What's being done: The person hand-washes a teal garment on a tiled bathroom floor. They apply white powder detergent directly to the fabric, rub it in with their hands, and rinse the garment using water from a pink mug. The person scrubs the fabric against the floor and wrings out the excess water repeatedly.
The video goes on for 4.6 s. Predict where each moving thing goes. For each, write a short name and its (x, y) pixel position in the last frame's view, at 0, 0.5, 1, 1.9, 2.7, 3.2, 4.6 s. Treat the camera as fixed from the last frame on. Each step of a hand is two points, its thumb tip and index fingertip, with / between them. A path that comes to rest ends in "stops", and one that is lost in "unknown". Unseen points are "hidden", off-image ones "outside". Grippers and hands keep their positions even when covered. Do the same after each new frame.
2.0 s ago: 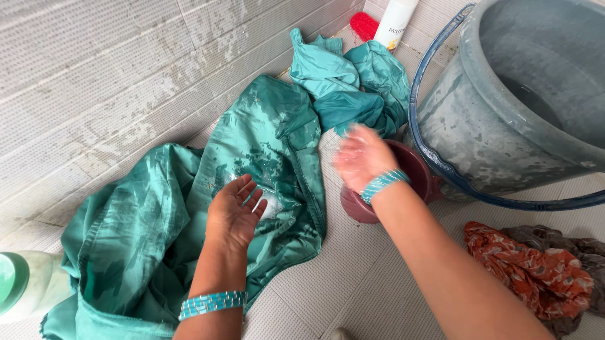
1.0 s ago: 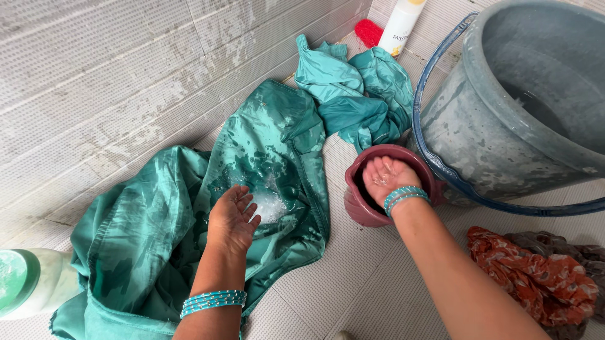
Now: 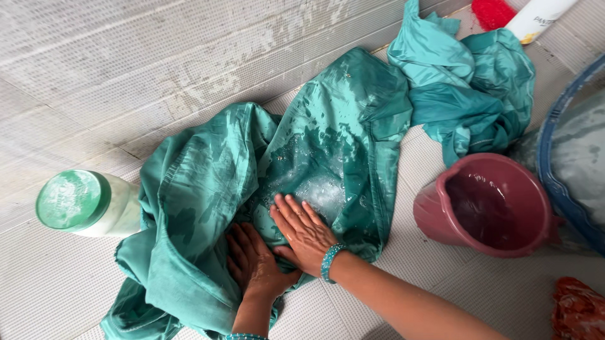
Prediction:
large teal garment: (260, 189) (260, 187) (256, 187) (252, 176) (254, 180) stops
left hand: (301, 274)/(243, 224) (308, 270)/(240, 223) (309, 253)/(242, 211) (311, 264)/(248, 205) stops
right hand: (275, 246)/(276, 202) (305, 163)/(323, 130) (318, 162)/(329, 132) (260, 207)/(262, 177) (298, 210)/(294, 174) (290, 231)/(292, 198) (276, 221)/(277, 181)

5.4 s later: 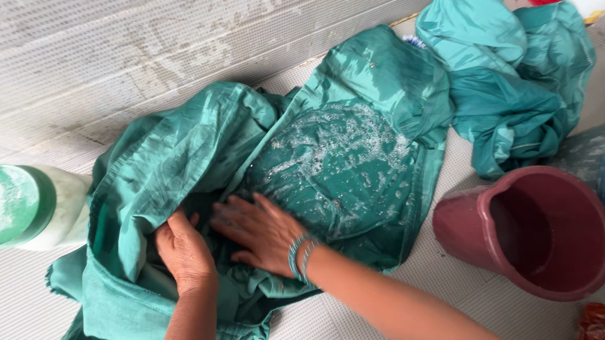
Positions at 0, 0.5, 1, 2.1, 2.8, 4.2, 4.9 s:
large teal garment: (241, 179) (237, 183) (245, 185) (224, 186) (234, 191) (230, 193) (238, 194)
left hand: (170, 205)/(179, 195) (197, 209)/(191, 204) (281, 261)/(236, 189) (257, 264)/(259, 264) (290, 286)/(241, 194) (290, 293)/(237, 207) (299, 261)/(243, 200)
right hand: (234, 253)/(219, 209) (322, 167)/(342, 129) (319, 225)/(338, 177) (279, 230)/(283, 192) (268, 233)/(265, 192) (309, 201)/(336, 165) (328, 165)/(343, 139)

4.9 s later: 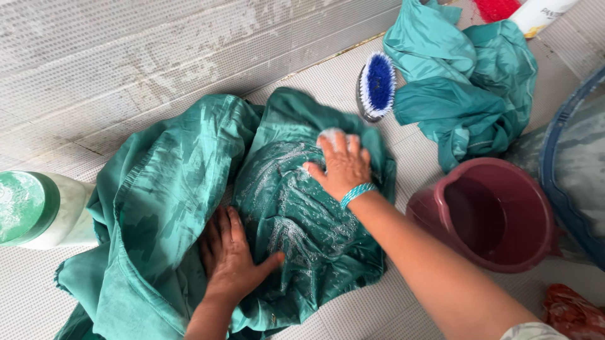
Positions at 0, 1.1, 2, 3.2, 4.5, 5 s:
large teal garment: (222, 194) (227, 187) (249, 177) (249, 177) (249, 177) (199, 212)
left hand: (284, 258)/(228, 202) (303, 174)/(279, 167) (373, 90)/(363, 87) (346, 164)/(356, 171) (299, 185)/(296, 178) (265, 218)/(231, 200)
right hand: (308, 166)/(321, 142) (314, 186)/(317, 170) (358, 107)/(360, 101) (477, 190)/(474, 189) (318, 179)/(302, 180) (264, 257)/(257, 213)

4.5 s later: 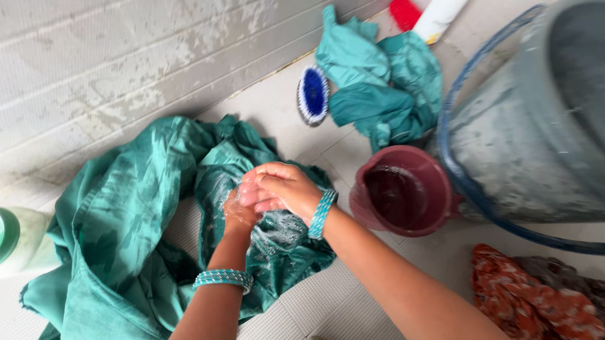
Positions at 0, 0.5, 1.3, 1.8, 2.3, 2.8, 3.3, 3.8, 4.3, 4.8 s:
large teal garment: (170, 212) (156, 221) (154, 216) (148, 231) (162, 233) (174, 218) (180, 206) (184, 201) stops
left hand: (255, 190)/(253, 184) (222, 222)/(190, 211) (230, 225)/(182, 213) (225, 226)/(203, 215) (190, 184)/(194, 183) (243, 199)/(258, 210) (230, 178)/(231, 177) (241, 163)/(214, 153) (244, 173)/(245, 182) (247, 204)/(256, 217)
right hand: (263, 178)/(250, 181) (228, 260)/(216, 219) (214, 233)/(200, 194) (256, 232)/(256, 207) (268, 205)/(272, 189) (260, 191)/(259, 197) (246, 180)/(256, 175) (250, 171)/(263, 153) (254, 186)/(253, 175) (255, 209)/(257, 205)

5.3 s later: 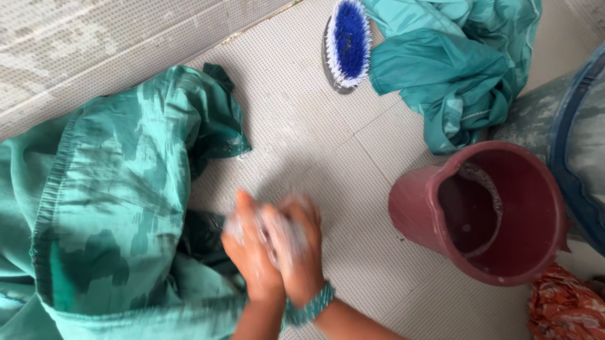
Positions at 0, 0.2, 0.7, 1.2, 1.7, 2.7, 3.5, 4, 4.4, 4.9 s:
large teal garment: (151, 212) (149, 213) (153, 209) (145, 214) (153, 211) (145, 214) (136, 239) (124, 237) (145, 210) (155, 210)
left hand: (245, 205)/(260, 221) (260, 190)/(257, 188) (259, 213)/(256, 211) (231, 194)/(234, 184) (244, 165)/(231, 162) (246, 213)/(240, 193) (241, 235)/(223, 224) (291, 231)/(243, 189) (284, 217)/(242, 183) (290, 221)/(262, 194)
right hand: (265, 225)/(273, 211) (266, 206)/(268, 187) (260, 231)/(264, 222) (247, 215)/(244, 198) (255, 171)/(257, 156) (252, 214)/(250, 195) (297, 167)/(318, 151) (250, 236)/(279, 189) (248, 167)/(264, 142) (248, 218)/(256, 186)

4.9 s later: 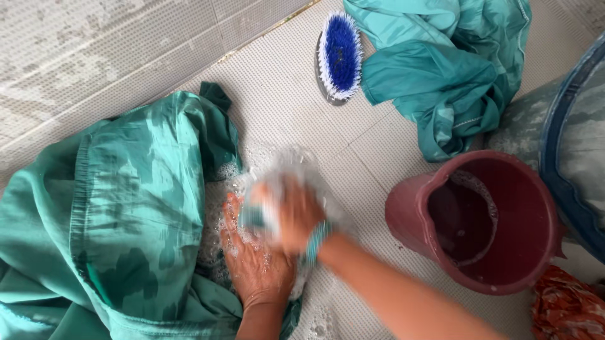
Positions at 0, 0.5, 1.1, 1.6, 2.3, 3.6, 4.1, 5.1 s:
large teal garment: (151, 222) (139, 215) (149, 219) (145, 220) (152, 258) (156, 284) (160, 280) (177, 241)
pink plastic mug: (475, 221) (475, 221) (475, 221) (475, 221) (475, 221) (475, 221) (475, 221) (375, 183)
left hand: (286, 227)/(258, 201) (226, 235)/(251, 193) (281, 218)/(243, 189) (285, 217)/(245, 189) (214, 204)/(176, 172) (216, 179)/(222, 159) (288, 210)/(266, 167) (314, 253)/(310, 210)
right hand: (244, 226)/(251, 194) (230, 279)/(239, 242) (228, 272)/(236, 247) (244, 162)/(260, 149) (335, 100)/(349, 92) (305, 129)/(310, 111) (370, 187)/(376, 154) (329, 228)/(339, 199)

